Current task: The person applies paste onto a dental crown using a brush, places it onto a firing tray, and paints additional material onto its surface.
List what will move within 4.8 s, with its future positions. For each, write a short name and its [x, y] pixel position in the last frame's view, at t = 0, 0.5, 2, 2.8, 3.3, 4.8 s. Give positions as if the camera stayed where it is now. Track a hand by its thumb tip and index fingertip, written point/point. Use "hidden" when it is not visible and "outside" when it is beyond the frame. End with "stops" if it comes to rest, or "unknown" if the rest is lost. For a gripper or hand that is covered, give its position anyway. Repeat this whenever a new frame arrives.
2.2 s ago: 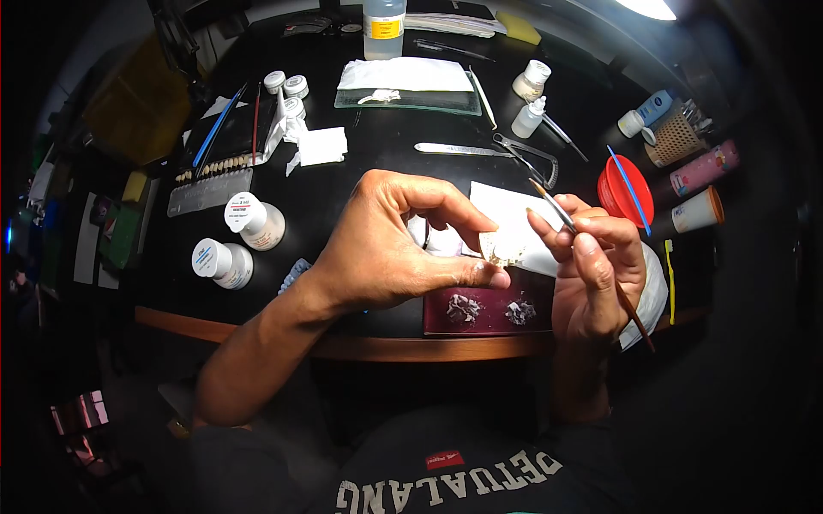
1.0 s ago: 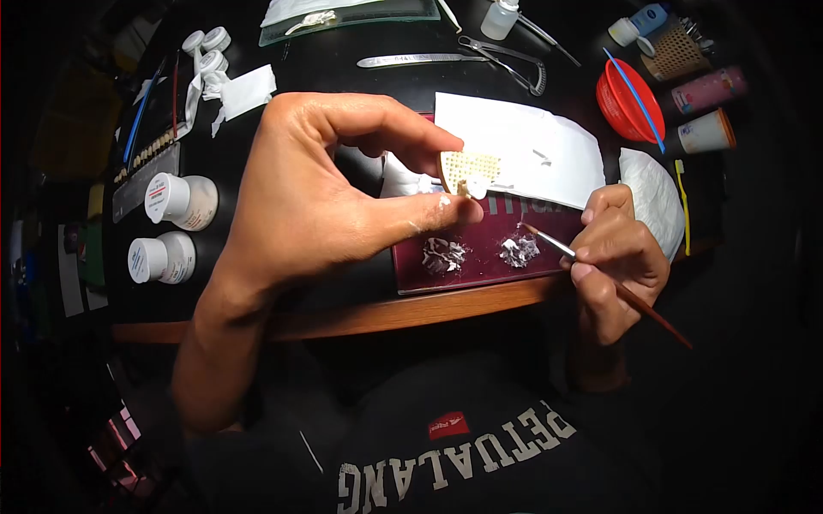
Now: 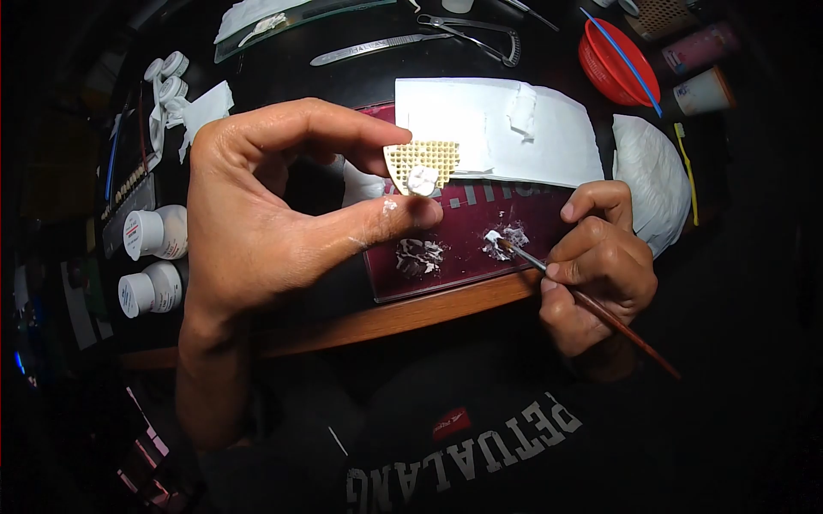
honeycomb firing tray with white dental crown: [422, 166] [434, 184] [431, 208] stops
fine brush with reddish-brown handle: [585, 298] [648, 226] [625, 212] stops
left hand: [401, 214]/[396, 143] [410, 228]/[417, 157] [397, 249]/[423, 175] [396, 250]/[421, 181] stops
right hand: [558, 283]/[567, 278] [624, 223]/[636, 199] [581, 215]/[581, 200] [571, 215]/[579, 212] stops

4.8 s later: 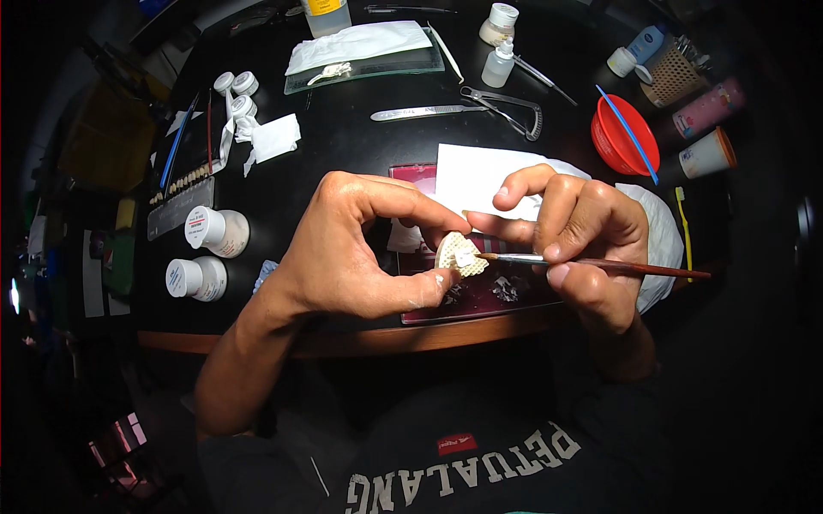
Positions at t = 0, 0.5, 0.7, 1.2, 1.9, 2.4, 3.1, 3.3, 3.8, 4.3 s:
honeycomb firing tray with white dental crown: [460, 254] [463, 255] [465, 256] [468, 249] [470, 246] [457, 228] stops
fine brush with reddish-brown handle: [593, 263] [595, 262] [598, 266] [610, 298] [593, 327] [568, 338] [569, 338] [579, 321] [563, 295] [564, 298]
left hand: [429, 281]/[452, 231] [435, 286]/[457, 230] [435, 288]/[457, 229] [442, 279]/[463, 219] [445, 271]/[465, 216] [432, 251]/[454, 199] [430, 256]/[456, 204] [436, 255]/[458, 209] [440, 255]/[459, 211] [431, 259]/[453, 210]
right hand: [555, 262]/[560, 261] [558, 261]/[565, 254] [561, 265]/[568, 260] [586, 299]/[595, 287] [569, 315]/[581, 309] [543, 317]/[551, 317] [543, 318]/[551, 315] [554, 309]/[562, 303] [529, 279]/[538, 262] [526, 281]/[535, 270]

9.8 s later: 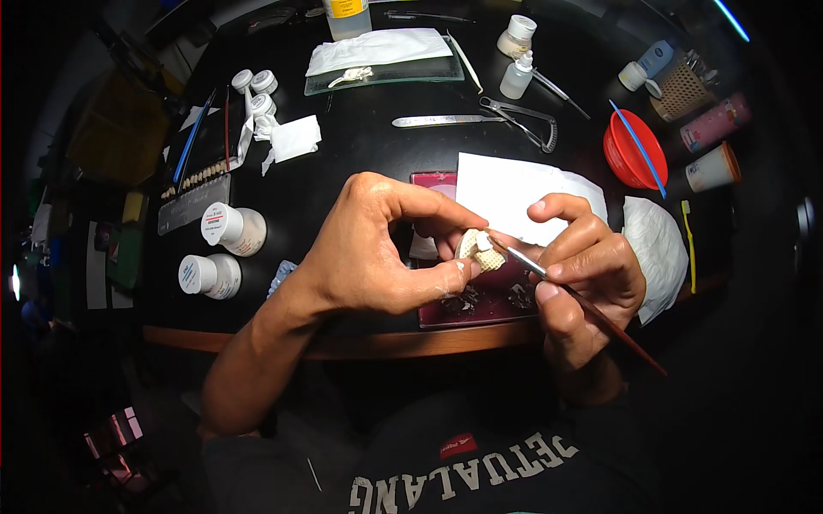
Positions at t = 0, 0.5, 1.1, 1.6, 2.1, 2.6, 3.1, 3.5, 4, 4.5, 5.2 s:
honeycomb firing tray with white dental crown: [481, 249] [481, 248] [488, 245] [483, 255] [494, 261] [492, 265] [485, 257] [485, 256] [482, 270] [471, 278] [466, 283]
fine brush with reddish-brown handle: [577, 297] [581, 298] [590, 310] [575, 348] [596, 328] [628, 283] [636, 248] [621, 240] [612, 255] [606, 269] [601, 288]
left hand: [464, 273]/[483, 228] [459, 274]/[482, 225] [468, 271]/[491, 219] [467, 280]/[503, 224] [474, 287]/[508, 231] [463, 291]/[492, 237] [461, 280]/[484, 232] [462, 280]/[489, 231] [454, 285]/[484, 248] [437, 292]/[476, 259] [428, 294]/[470, 261]
right hand: [546, 282]/[553, 270] [550, 284]/[558, 272] [553, 292]/[579, 281] [545, 316]/[582, 314] [552, 300]/[586, 290] [593, 277]/[598, 251] [594, 248]/[590, 223] [583, 239]/[573, 227] [573, 259]/[565, 254] [570, 265]/[569, 264] [558, 278]/[559, 281]

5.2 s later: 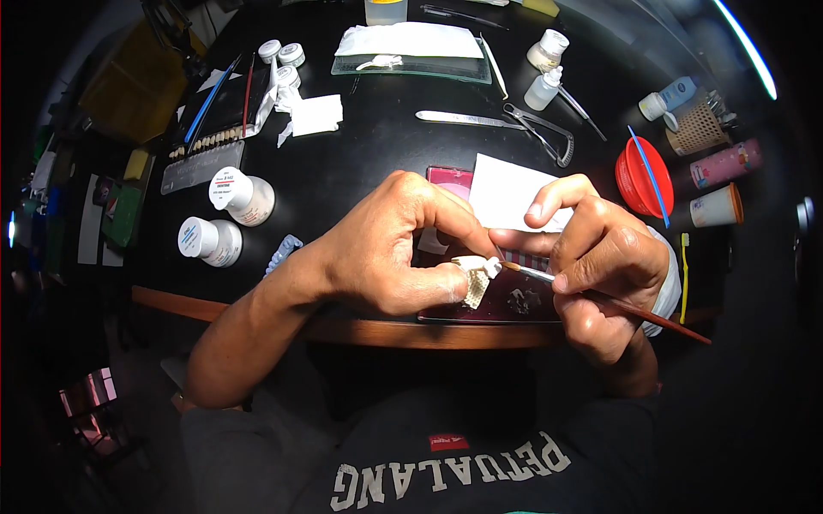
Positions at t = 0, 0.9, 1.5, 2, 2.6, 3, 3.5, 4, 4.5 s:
honeycomb firing tray with white dental crown: [475, 280] [474, 281] [474, 280] [474, 280] [474, 279] [474, 280] [473, 281] [469, 301] [466, 303]
fine brush with reddish-brown handle: [606, 301] [600, 306] [598, 306] [599, 306] [599, 305] [600, 309] [603, 309] [606, 257] [595, 257]
right hand: [566, 286]/[567, 289] [561, 306]/[560, 295] [563, 302]/[560, 294] [564, 303]/[557, 293] [560, 304]/[556, 292] [564, 305]/[558, 295] [569, 300]/[564, 295] [566, 265]/[568, 261] [558, 271]/[557, 266]

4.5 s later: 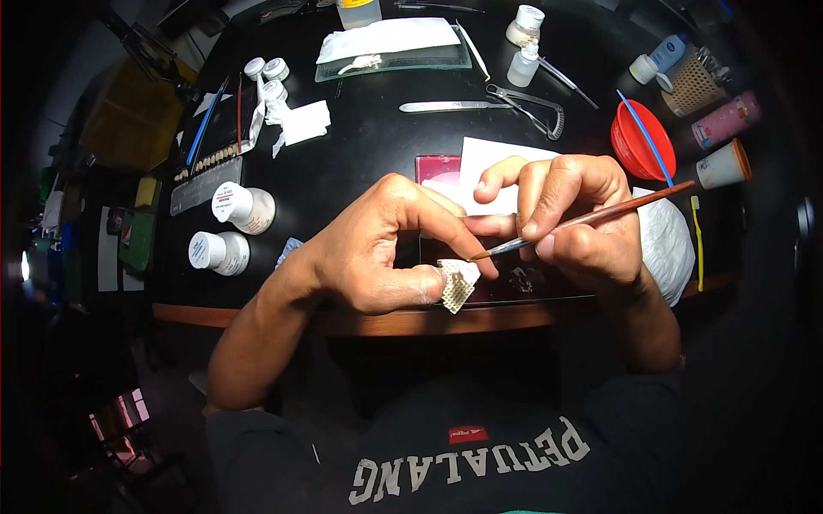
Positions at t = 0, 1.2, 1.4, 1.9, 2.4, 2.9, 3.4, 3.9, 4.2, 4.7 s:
honeycomb firing tray with white dental crown: [457, 284] [457, 285] [458, 285] [458, 284] [476, 272] [495, 219] [486, 208] [484, 202] [489, 195] [491, 197]
fine brush with reddish-brown handle: [580, 222] [585, 225] [584, 224] [587, 225] [604, 215] [613, 229] [606, 237] [602, 227] [606, 226] [610, 234]
left hand: [421, 287]/[478, 266] [420, 286]/[480, 262] [419, 284]/[477, 263] [420, 285]/[477, 265] [439, 282]/[483, 250] [467, 255]/[486, 198] [474, 252]/[476, 192] [474, 248]/[467, 188] [478, 229]/[477, 181] [470, 216]/[487, 182]
right hand: [543, 241]/[540, 236] [545, 240]/[548, 240] [544, 240]/[548, 238] [546, 240]/[548, 238] [573, 222]/[571, 214] [569, 221]/[573, 205] [561, 224]/[566, 210] [553, 218]/[563, 200] [556, 213]/[572, 194] [554, 213]/[577, 198]

